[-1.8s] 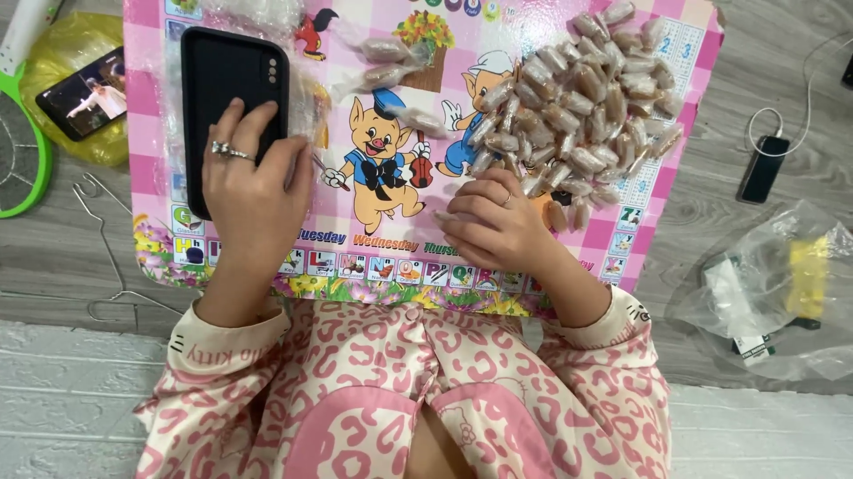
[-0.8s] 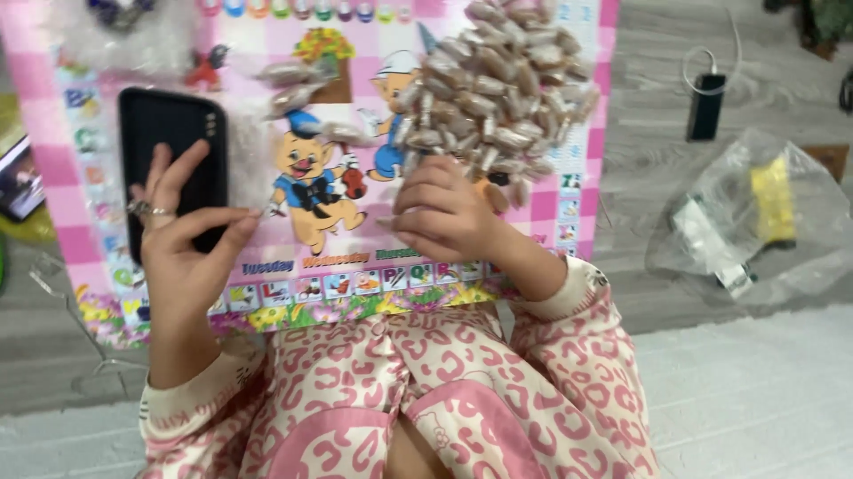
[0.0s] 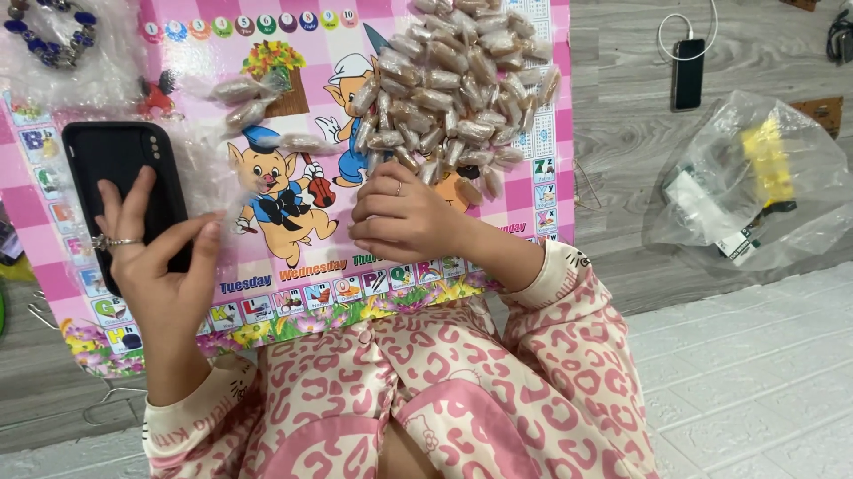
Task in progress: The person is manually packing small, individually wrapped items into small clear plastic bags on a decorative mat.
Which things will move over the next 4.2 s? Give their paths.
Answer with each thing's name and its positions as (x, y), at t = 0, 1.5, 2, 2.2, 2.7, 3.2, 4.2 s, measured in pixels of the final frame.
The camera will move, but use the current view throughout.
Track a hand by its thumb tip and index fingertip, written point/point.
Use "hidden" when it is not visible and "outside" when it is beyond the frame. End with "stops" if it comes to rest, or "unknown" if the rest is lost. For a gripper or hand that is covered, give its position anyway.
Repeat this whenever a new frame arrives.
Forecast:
clear plastic wrapper: (211, 193) (366, 208) (370, 208) (376, 211) (382, 232) (338, 203) (337, 206)
left hand: (219, 229)/(214, 215) (349, 202)/(348, 194) (352, 219)/(343, 180) (354, 203)/(358, 188) (370, 233)/(392, 208) (317, 182)/(332, 155) (309, 181)/(327, 160)
right hand: (356, 237)/(355, 231) (391, 184)/(384, 175) (398, 179)/(398, 170) (394, 182)/(395, 172) (385, 206)/(381, 198) (512, 99)/(511, 83) (519, 158)/(509, 132)

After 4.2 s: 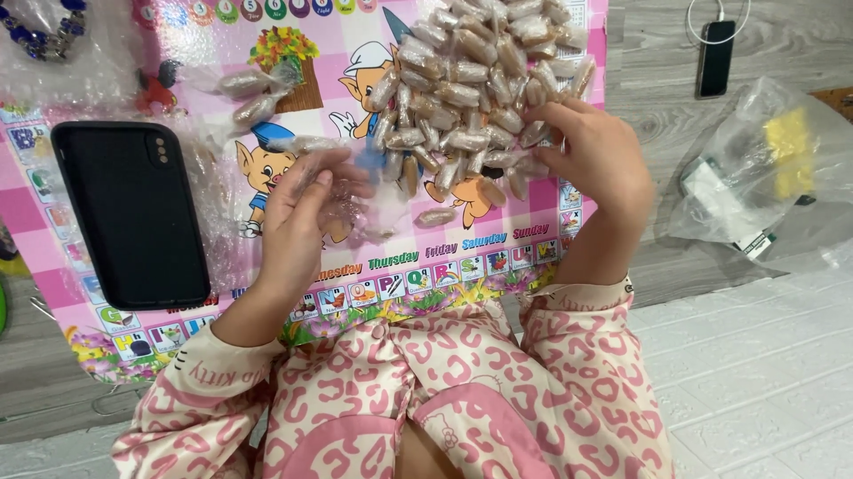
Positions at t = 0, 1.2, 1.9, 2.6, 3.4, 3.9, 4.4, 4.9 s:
clear plastic wrapper: (353, 202) (381, 214) (382, 217) (380, 220) (390, 215) (384, 214) (384, 213) (393, 223)
small wrapped brown candy: (533, 134) (388, 198) (392, 193) (390, 199) (444, 148) hidden hidden hidden
small wrapped brown candy: hidden hidden hidden hidden hidden (464, 108) (390, 195) (398, 209)
left hand: (325, 175)/(343, 153) (351, 193)/(379, 166) (344, 196)/(387, 180) (386, 219)/(400, 189) (360, 196)/(385, 197) (352, 192)/(380, 188) (379, 213)/(386, 174) (387, 218)/(397, 193)
right hand: (541, 153)/(532, 125) (397, 209)/(397, 185) (395, 201)/(401, 181) (402, 219)/(405, 222) (458, 144)/(444, 122) (452, 107)/(456, 87) (396, 200)/(402, 191) (400, 223)/(398, 184)

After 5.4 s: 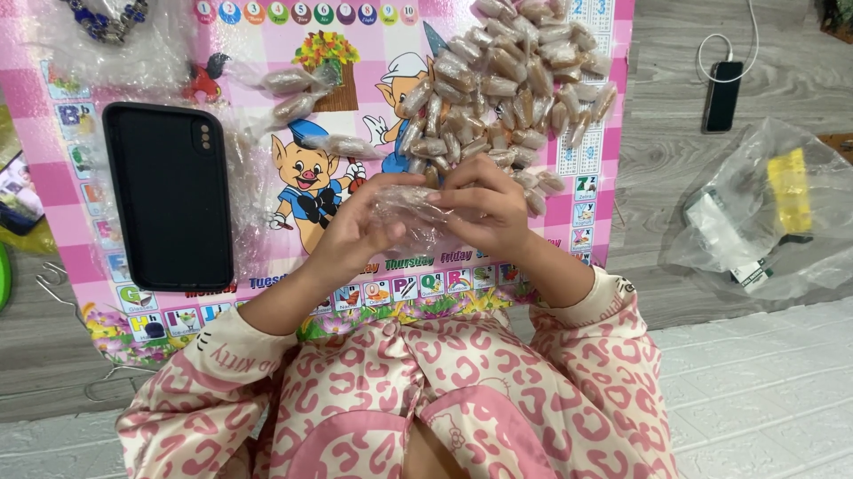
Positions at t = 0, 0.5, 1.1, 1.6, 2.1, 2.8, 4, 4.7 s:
left hand: (407, 230)/(425, 187) (408, 217)/(417, 186) (404, 212)/(421, 191) (405, 214)/(414, 194) (409, 214)/(412, 197) (415, 225)/(419, 199) (399, 217)/(415, 191) (418, 224)/(414, 199)
right hand: (435, 207)/(433, 200) (431, 223)/(428, 180) (425, 208)/(419, 194) (434, 210)/(440, 192) (434, 211)/(432, 184) (436, 223)/(434, 208) (444, 203)/(432, 215) (457, 225)/(435, 178)

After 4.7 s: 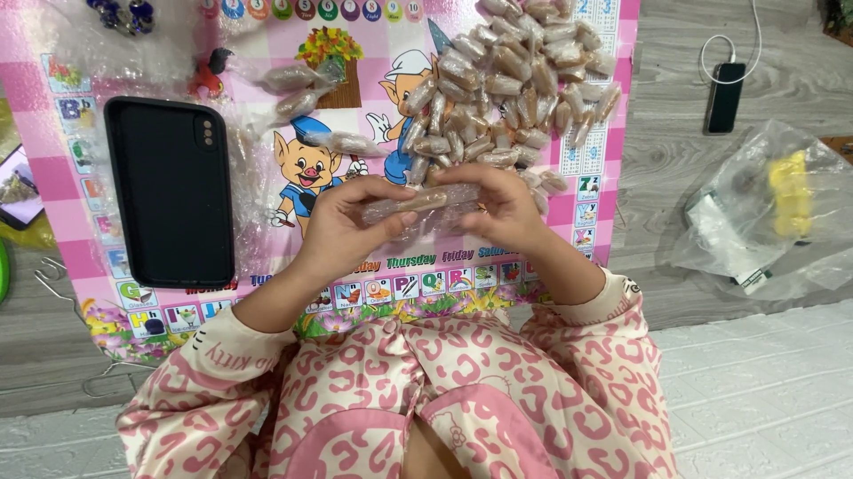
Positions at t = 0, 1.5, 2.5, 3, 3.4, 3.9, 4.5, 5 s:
clear plastic wrapper: (424, 213) (417, 199) (413, 201) (415, 200) (413, 200) (412, 194) (408, 194) (404, 196)
small wrapped brown candy: (422, 201) (435, 188) (428, 188) (428, 189) (426, 188) (418, 188) (404, 191) (404, 195)
blue and silver bead bracelet: (120, 8) (120, 8) hidden hidden (90, 3) stops
left hand: (419, 222)/(415, 197) (24, 64)/(49, 27) unknown
right hand: (458, 224)/(436, 176) (452, 187)/(452, 169) (446, 189)/(443, 172) (444, 190)/(441, 172) (440, 190)/(439, 172) (439, 190)/(439, 172) (429, 204)/(433, 190) (429, 204)/(433, 194)

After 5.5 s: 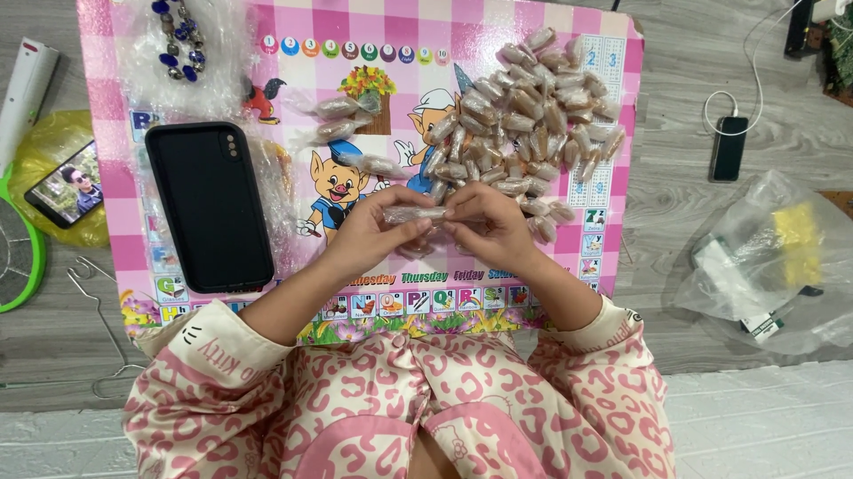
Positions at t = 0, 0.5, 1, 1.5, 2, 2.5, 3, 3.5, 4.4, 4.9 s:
clear plastic wrapper: (424, 216) (425, 216) (434, 222) (441, 228) (438, 228) (430, 221) (430, 231) (439, 239) (432, 225) (429, 222)
small wrapped brown candy: (424, 214) (425, 215) (431, 221) (438, 227) (435, 227) (430, 219) (433, 230) (436, 239) (435, 225) (432, 220)
left hand: (430, 233)/(435, 210) (429, 232)/(433, 210) (433, 237)/(439, 210) (433, 239)/(439, 219) (434, 239)/(439, 210) (431, 237)/(438, 208) (426, 246)/(433, 232) (429, 239)/(429, 239) (423, 230)/(432, 213) (432, 244)/(432, 193)
right hand: (446, 223)/(447, 215) (447, 226)/(447, 212) (450, 227)/(450, 213) (449, 233)/(448, 213) (448, 232)/(446, 216) (446, 227)/(444, 221) (449, 250)/(449, 212) (463, 220)/(476, 251) (460, 226)/(460, 232) (470, 214)/(463, 232)

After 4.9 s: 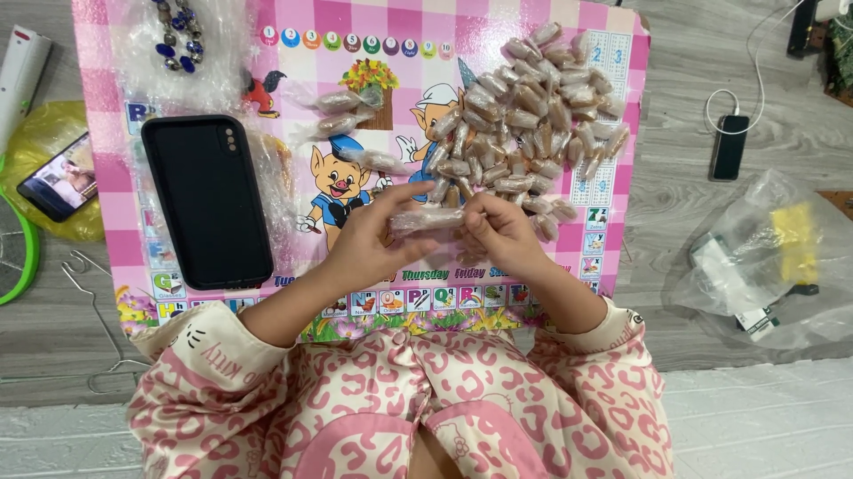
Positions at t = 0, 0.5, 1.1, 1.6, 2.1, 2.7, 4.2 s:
clear plastic wrapper: (429, 220) (434, 224) (436, 225) (439, 223) (439, 224) (434, 235) (405, 224)
small wrapped brown candy: (432, 218) (431, 224) (432, 225) (434, 225) (434, 225) (434, 235) (408, 227)
left hand: (432, 242)/(432, 191) (427, 238)/(436, 223) (426, 237)/(433, 227) (430, 233)/(440, 232) (432, 238)/(439, 232) (439, 255)/(438, 206) (413, 238)/(439, 228)
right hand: (470, 212)/(463, 230) (466, 212)/(462, 235) (464, 211)/(462, 236) (463, 209)/(463, 235) (464, 209)/(467, 236) (477, 218)/(473, 239) (444, 250)/(449, 265)

